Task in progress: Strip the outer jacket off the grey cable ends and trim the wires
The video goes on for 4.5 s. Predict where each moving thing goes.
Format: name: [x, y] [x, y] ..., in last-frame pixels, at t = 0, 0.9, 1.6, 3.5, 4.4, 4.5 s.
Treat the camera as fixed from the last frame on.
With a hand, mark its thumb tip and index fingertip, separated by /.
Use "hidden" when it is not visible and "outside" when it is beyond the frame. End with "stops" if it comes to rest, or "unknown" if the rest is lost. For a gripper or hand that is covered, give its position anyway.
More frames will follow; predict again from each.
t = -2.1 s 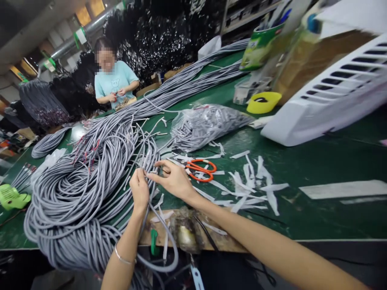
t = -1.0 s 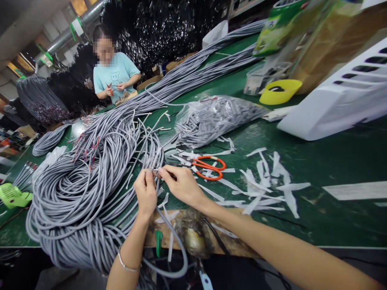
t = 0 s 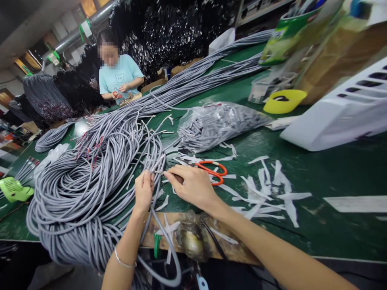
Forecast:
grey cable: [157, 220] [156, 219] [165, 221] [161, 219] [164, 226] [165, 226]
thin dark metal tool: [178, 178] [178, 178] [175, 173] [176, 182] [179, 170] [179, 170]
left hand: [151, 169]/[151, 182] [155, 172]/[155, 184] [154, 173]/[156, 185] [154, 171]/[155, 174] [190, 200]/[173, 202] [192, 202]/[174, 203]
right hand: [166, 170]/[167, 178] [161, 174]/[163, 184] [158, 170]/[160, 173] [161, 177]/[162, 186] [163, 165]/[168, 176] [163, 165]/[168, 176]

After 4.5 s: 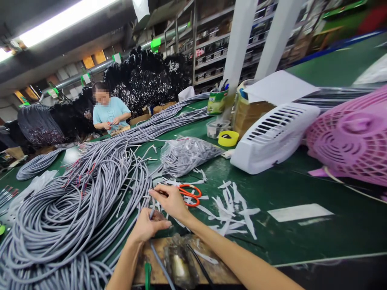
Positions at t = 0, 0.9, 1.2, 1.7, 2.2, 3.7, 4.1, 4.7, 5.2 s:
grey cable: [154, 250] [152, 247] [153, 248] [150, 244] [148, 247] [147, 239] [149, 244] [148, 247] [149, 247]
thin dark metal tool: [163, 193] hidden hidden hidden [162, 193] [161, 201] stops
left hand: [175, 222]/[161, 226] [161, 208]/[151, 199] [155, 202]/[148, 201] [154, 202]/[156, 201] [145, 199]/[147, 201] [144, 197]/[138, 204] [141, 199]/[140, 204] stops
right hand: [150, 189]/[155, 199] [144, 199]/[141, 193] [147, 194]/[145, 190] [154, 184]/[153, 183] [150, 188]/[149, 193] [150, 193]/[151, 198] [149, 195]/[149, 199] [153, 192]/[153, 197] [152, 193]/[153, 198]

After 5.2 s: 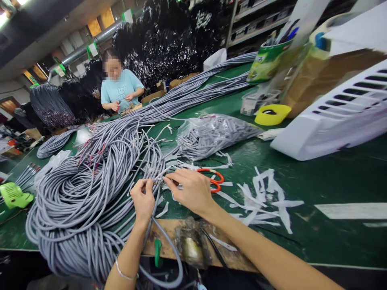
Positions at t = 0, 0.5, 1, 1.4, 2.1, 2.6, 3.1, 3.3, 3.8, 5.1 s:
grey cable: [160, 228] [155, 222] [160, 230] [137, 240] outside hidden hidden hidden hidden hidden
grey cable: hidden hidden hidden hidden hidden [150, 231] [153, 214] [152, 216] [152, 219] [150, 223]
thin dark metal tool: [176, 184] [181, 190] [174, 180] [187, 176] [175, 190] [175, 188] [177, 186] stops
left hand: [151, 180]/[154, 185] [147, 175]/[150, 186] [154, 184]/[157, 182] [100, 194]/[104, 198] outside [132, 179]/[138, 181] [150, 178]/[152, 172] [156, 181]/[158, 172] [158, 181]/[160, 173] [162, 182]/[164, 185]
right hand: [165, 176]/[167, 181] [163, 184]/[166, 190] [159, 181]/[161, 172] [172, 178]/[170, 169] [163, 193]/[159, 190] [162, 189]/[163, 191] [164, 180]/[162, 185] [162, 181]/[160, 187] [163, 181]/[161, 188] [163, 180]/[164, 187]

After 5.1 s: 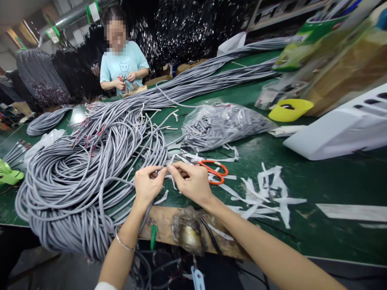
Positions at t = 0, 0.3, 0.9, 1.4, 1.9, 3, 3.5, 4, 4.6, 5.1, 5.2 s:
grey cable: [149, 209] [149, 207] [150, 205] [150, 207] [148, 210] [151, 200] [154, 200] stops
thin dark metal tool: [183, 173] [204, 156] [174, 170] [177, 177] [188, 179] [172, 202] [180, 178] [182, 177] stops
left hand: [165, 169]/[165, 172] [151, 163]/[154, 171] [162, 163]/[161, 171] [157, 165]/[158, 174] [142, 163]/[146, 167] [148, 162]/[151, 160] [158, 167]/[162, 170] [159, 168]/[164, 171] stops
right hand: [168, 166]/[167, 174] [196, 159]/[191, 165] [161, 172]/[164, 154] [167, 181]/[161, 178] [168, 187]/[168, 181] [157, 198]/[156, 207] [169, 170]/[166, 176] stops

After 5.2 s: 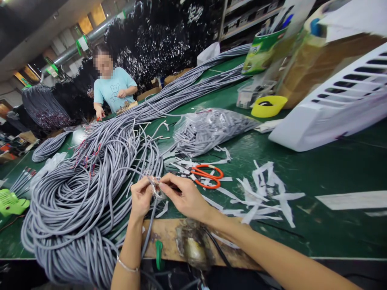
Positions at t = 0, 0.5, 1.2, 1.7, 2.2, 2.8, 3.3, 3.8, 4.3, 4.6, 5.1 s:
thin dark metal tool: [173, 188] [174, 183] [183, 176] [176, 177] [170, 177] [171, 173] [177, 175] [193, 179] [170, 188] [172, 186] [188, 165]
left hand: [154, 184]/[159, 186] [161, 188]/[165, 190] [164, 197]/[165, 195] [168, 199]/[168, 197] [158, 179]/[158, 182] [152, 176]/[153, 180] [160, 182]/[146, 184] [158, 180]/[142, 182] [152, 175]/[154, 184] [135, 171]/[140, 179] [149, 181]/[151, 183]
right hand: [160, 184]/[159, 190] [161, 180]/[161, 185] [168, 170]/[170, 176] [216, 134]/[222, 149] [157, 183]/[160, 165] [157, 180]/[164, 170] [159, 179]/[165, 169] [175, 165]/[173, 163] [165, 190]/[161, 193] [165, 188]/[162, 193] [175, 165]/[172, 168]

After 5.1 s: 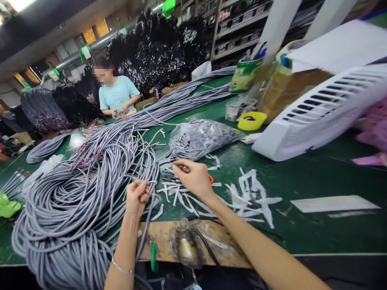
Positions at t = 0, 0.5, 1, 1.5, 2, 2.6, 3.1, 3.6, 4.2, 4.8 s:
grey cable: [148, 219] [148, 217] [147, 225] [147, 228] [147, 224] [147, 223] [147, 225] stops
thin dark metal tool: [183, 168] [177, 179] [175, 180] [173, 182] [171, 183] stops
left hand: [148, 182]/[149, 184] [158, 187]/[162, 187] [157, 187]/[163, 185] [159, 189]/[164, 188] [150, 183]/[153, 180] stops
right hand: [172, 168]/[169, 171] [159, 178]/[172, 189] [158, 180]/[172, 192] [160, 172]/[169, 186] [160, 178]/[162, 189] [161, 179]/[166, 192] [160, 180]/[165, 193] [160, 180]/[166, 193] [159, 181]/[165, 194] [158, 181]/[162, 194]

